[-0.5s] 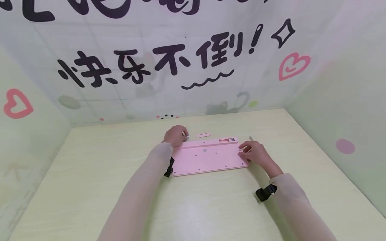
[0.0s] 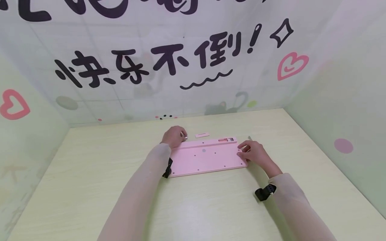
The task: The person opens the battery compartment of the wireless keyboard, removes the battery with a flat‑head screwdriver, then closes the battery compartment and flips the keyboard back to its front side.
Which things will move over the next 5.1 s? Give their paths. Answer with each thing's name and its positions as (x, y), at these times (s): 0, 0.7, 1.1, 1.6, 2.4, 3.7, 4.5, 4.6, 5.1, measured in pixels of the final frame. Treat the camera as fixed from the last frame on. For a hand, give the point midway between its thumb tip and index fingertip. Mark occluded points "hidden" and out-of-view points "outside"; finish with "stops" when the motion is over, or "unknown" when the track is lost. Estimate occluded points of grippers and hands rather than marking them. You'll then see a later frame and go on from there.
right hand: (240, 151) (239, 151) (240, 151) (239, 152) (224, 132) (202, 133) (201, 136) stops

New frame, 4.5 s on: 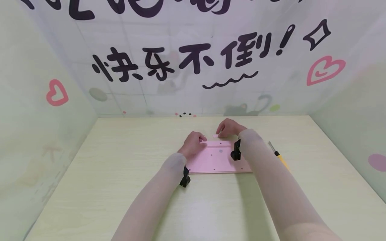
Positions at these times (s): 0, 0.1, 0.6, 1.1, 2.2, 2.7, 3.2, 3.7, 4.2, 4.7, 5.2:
small pink battery cover: (219, 136) (219, 136) (218, 136) (219, 135) (233, 134) (242, 139) (244, 142) stops
right hand: (219, 136) (219, 136) (219, 136) (221, 134) (235, 135) (244, 139) stops

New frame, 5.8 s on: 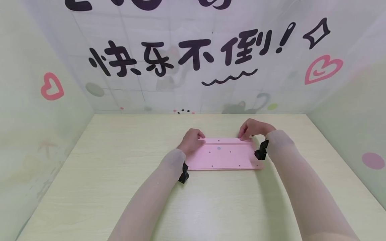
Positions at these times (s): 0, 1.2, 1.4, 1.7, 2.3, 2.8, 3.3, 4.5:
left hand: (205, 141) (205, 141) (205, 141) (205, 141) (205, 140) (205, 140) (205, 141) (196, 143)
right hand: (241, 139) (241, 139) (241, 140) (241, 139) (242, 139) (242, 139) (242, 140) (249, 143)

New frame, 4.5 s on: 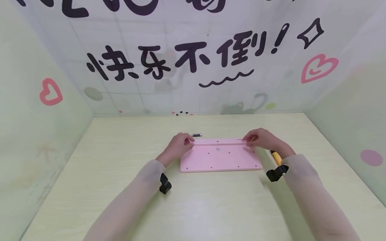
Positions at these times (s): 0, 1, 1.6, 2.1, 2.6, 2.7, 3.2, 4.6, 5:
pink wireless keyboard: (220, 155) (220, 155) (220, 155) (219, 155) (219, 154) (219, 154) (219, 153) (218, 149) (218, 146)
left hand: (194, 144) (180, 153) (185, 155) (187, 157) (185, 156) (185, 155) (185, 154) (182, 148) (182, 142)
right hand: (247, 143) (254, 153) (254, 155) (253, 155) (253, 154) (253, 154) (253, 153) (255, 150) (254, 150)

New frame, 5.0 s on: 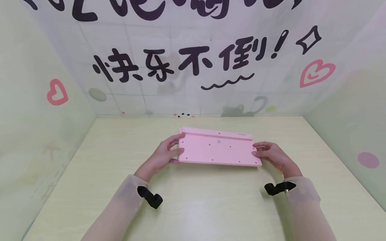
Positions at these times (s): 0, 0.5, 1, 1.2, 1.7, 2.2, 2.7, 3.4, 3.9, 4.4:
pink wireless keyboard: (219, 147) (217, 142) (217, 139) (216, 138) (215, 137) (212, 134) (210, 134) (206, 129) (205, 128) (208, 120)
left hand: (185, 143) (184, 136) (184, 132) (184, 131) (185, 127) (182, 119) (182, 117) (185, 113) (191, 112) (202, 103)
right hand: (254, 151) (253, 146) (252, 144) (250, 145) (248, 146) (243, 147) (238, 146) (215, 147) (212, 145) (217, 137)

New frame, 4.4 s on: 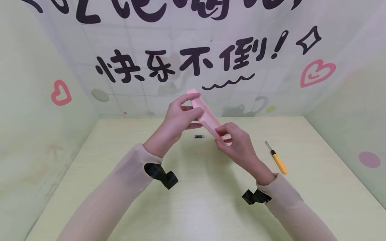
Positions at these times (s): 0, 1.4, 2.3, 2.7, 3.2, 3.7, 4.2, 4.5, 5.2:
pink wireless keyboard: (209, 119) (223, 125) (219, 121) (221, 121) (225, 121) (232, 117) stops
left hand: (202, 103) (236, 91) (235, 98) (232, 106) (221, 117) (207, 126) (192, 134) (189, 135) (189, 135)
right hand: (218, 137) (228, 134) (230, 129) (232, 129) (238, 128) (247, 124) (252, 121) stops

